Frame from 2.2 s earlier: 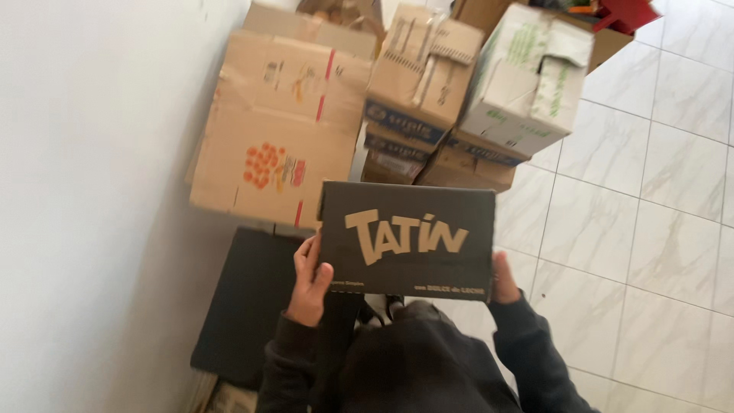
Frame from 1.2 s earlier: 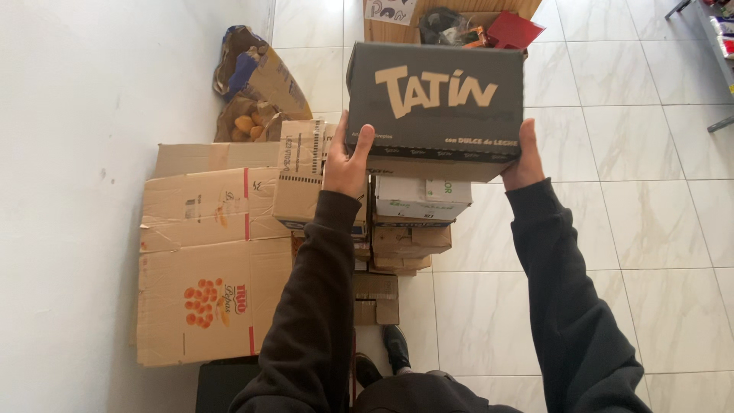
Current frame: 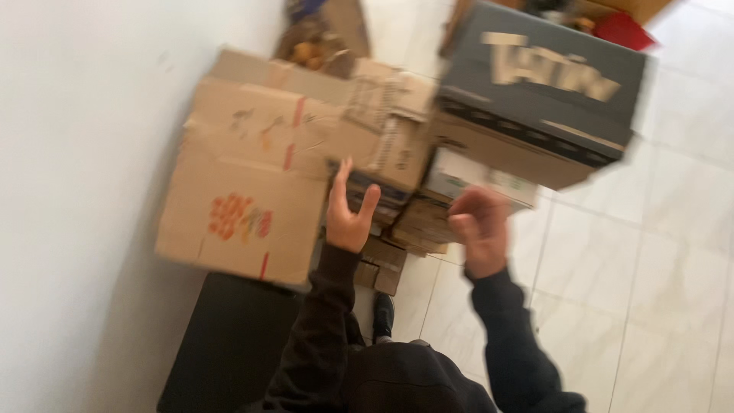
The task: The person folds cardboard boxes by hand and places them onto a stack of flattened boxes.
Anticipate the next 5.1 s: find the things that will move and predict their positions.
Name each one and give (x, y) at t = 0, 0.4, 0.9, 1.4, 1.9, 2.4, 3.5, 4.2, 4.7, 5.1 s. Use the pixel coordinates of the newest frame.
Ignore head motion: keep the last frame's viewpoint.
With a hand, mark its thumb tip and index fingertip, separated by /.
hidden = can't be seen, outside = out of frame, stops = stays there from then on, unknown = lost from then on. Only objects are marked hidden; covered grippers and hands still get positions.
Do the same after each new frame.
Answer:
Trio Pepas cardboard box with orange cookie print: (252, 178) (252, 178) (249, 183) (197, 228) (208, 277) (213, 353) outside outside outside (191, 395)
left hand: (372, 184)/(344, 154) (284, 265)/(265, 257) (268, 303)/(253, 291) (241, 324)/(229, 307) outside/(202, 401) outside outside outside outside (198, 381)/(144, 383)
right hand: (466, 224)/(482, 189) (307, 272)/(322, 246) (286, 251)/(308, 245) (257, 288)/(268, 279) (284, 254)/(295, 249) (251, 311)/(241, 315) (213, 349)/(175, 313) outside outside (174, 393)/(144, 357)

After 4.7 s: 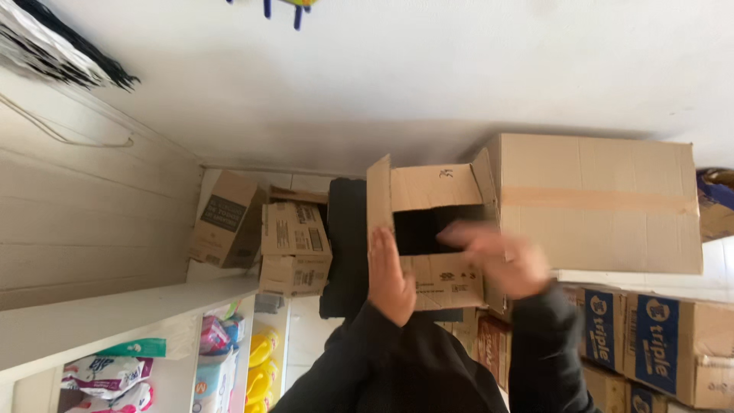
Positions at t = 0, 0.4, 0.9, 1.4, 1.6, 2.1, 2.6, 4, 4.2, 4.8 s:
Trio Pepas cardboard box with orange cookie print: (434, 232) (421, 234) (419, 227) (429, 232) (417, 234) (408, 235) (409, 236) (423, 242) (421, 233) (406, 234)
left hand: (399, 267)/(385, 232) (430, 235)/(427, 194) (427, 177)/(421, 179) (437, 184)/(426, 187) (434, 237)/(434, 228) (400, 263)/(390, 224) (397, 223)/(410, 208) (391, 268)/(363, 231) (379, 264)/(364, 233) (389, 297)/(354, 244)
right hand: (465, 265)/(434, 249) (439, 228)/(456, 191) (466, 244)/(454, 204) (439, 249)/(434, 218) (419, 263)/(410, 244) (418, 266)/(415, 261) (419, 266)/(417, 260) (491, 243)/(471, 236) (455, 232)/(492, 199) (413, 233)/(422, 221)

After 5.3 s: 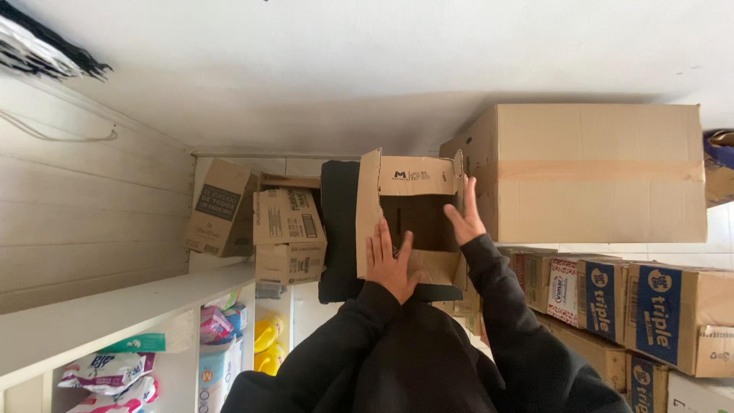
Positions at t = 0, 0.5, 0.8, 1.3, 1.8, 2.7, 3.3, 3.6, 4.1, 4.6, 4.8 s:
Trio Pepas cardboard box with orange cookie print: (413, 220) (409, 218) (410, 217) (413, 223) (404, 219) (407, 217) (411, 215) (405, 217) (403, 217) (414, 173) (418, 203)
left hand: (417, 276)/(408, 228) (416, 211)/(428, 175) (419, 174)/(414, 170) (430, 213)/(426, 199) (391, 230)/(381, 208) (395, 219)/(377, 186) (418, 214)/(366, 191) (391, 218)/(356, 192) (355, 205)/(351, 191) (311, 167)/(348, 164) (315, 160)/(353, 161)
right hand: (444, 205)/(471, 175) (446, 204)/(462, 179) (446, 219)/(441, 184) (411, 249)/(414, 216) (407, 261)/(405, 250) (425, 243)/(435, 222) (413, 224)/(453, 202) (395, 239)/(448, 203) (461, 229)/(456, 206) (525, 192)/(491, 183) (524, 185)/(482, 171)

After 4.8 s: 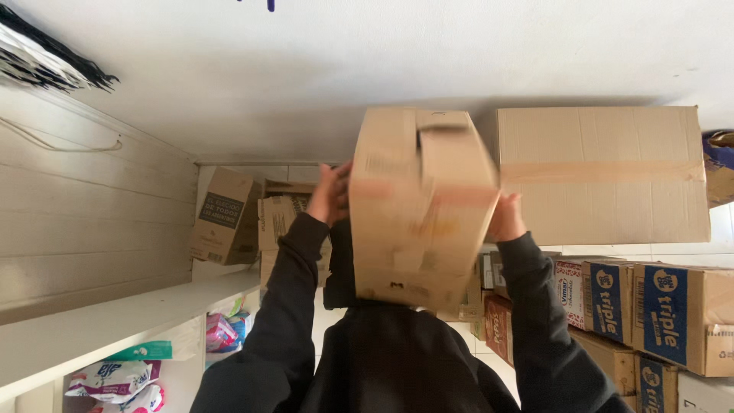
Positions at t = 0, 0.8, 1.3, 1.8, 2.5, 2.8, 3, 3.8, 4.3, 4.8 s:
Trio Pepas cardboard box with orange cookie print: (422, 206) (408, 203) (445, 210) (502, 194) (520, 193) (559, 168) (578, 162) (596, 173) stops
left hand: (318, 164)/(356, 166) (402, 205)/(359, 171) (383, 217)/(388, 212) (460, 259)/(480, 237) (453, 215)/(438, 198) (486, 192)/(468, 174) (504, 182)/(488, 167) (554, 283)/(557, 265) (528, 313)/(520, 301) (493, 292)/(481, 284)
right hand: (527, 187)/(484, 174) (418, 234)/(465, 194) (491, 196)/(464, 191) (488, 234)/(499, 217) (545, 244)/(546, 254) (538, 258)/(525, 264) (510, 280)/(500, 284) (562, 289)/(537, 270) (525, 339)/(518, 330) (502, 328)/(492, 324)

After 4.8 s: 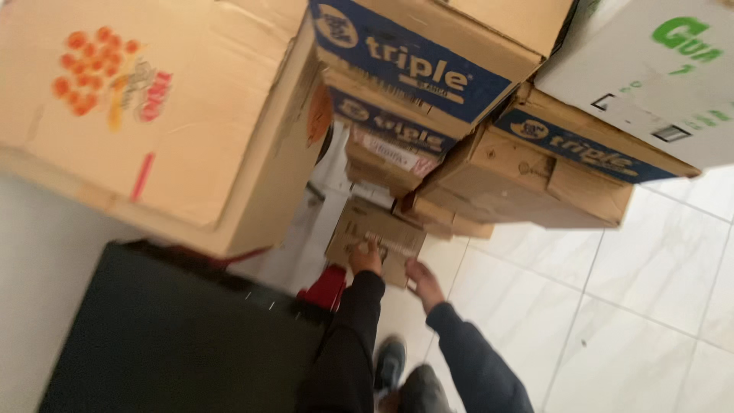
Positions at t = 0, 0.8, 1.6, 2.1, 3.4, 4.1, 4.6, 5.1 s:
brown SHOT cardboard box: (375, 240) (376, 245) (428, 282) (471, 313) (236, 361) (260, 350) (254, 347) (112, 397)
left hand: (371, 230)/(362, 234) (356, 222)/(334, 235) (390, 259)/(372, 261) (403, 311)/(350, 278) outside outside outside outside
right hand: (410, 253)/(408, 254) (401, 254)/(402, 250) (469, 302)/(472, 313) (517, 351)/(568, 351) (221, 365)/(235, 293) (265, 262)/(269, 262) (237, 219)/(244, 241) (134, 198)/(163, 274)

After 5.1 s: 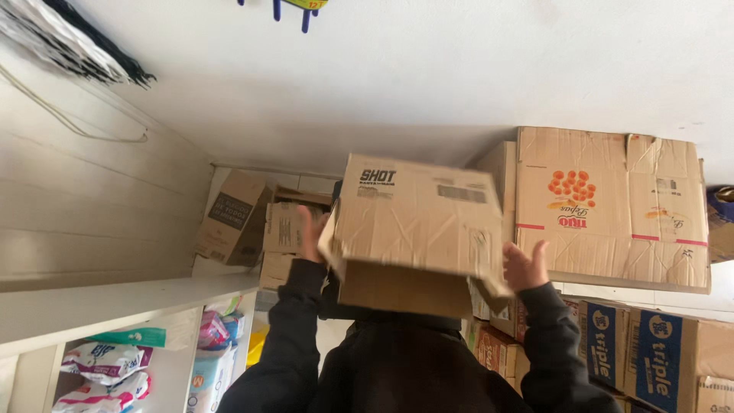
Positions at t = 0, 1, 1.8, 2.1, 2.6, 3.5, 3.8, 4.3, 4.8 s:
brown SHOT cardboard box: (415, 232) (417, 239) (431, 248) (443, 241) (459, 232) (578, 224) (599, 207) (641, 198) (641, 198)
left hand: (299, 202)/(342, 202) (403, 234)/(349, 208) (361, 239)/(356, 230) (401, 280)/(386, 298) (435, 295)/(440, 277) (499, 255)/(462, 229) (523, 233)/(502, 209) (537, 220)/(504, 206) (581, 314)/(581, 304)
right hand: (546, 240)/(491, 244) (430, 260)/(487, 229) (503, 243)/(498, 240) (526, 223)/(488, 224) (447, 252)/(449, 232) (567, 265)/(561, 266) (585, 256)/(570, 259) (562, 254)/(556, 257) (559, 304)/(552, 295)

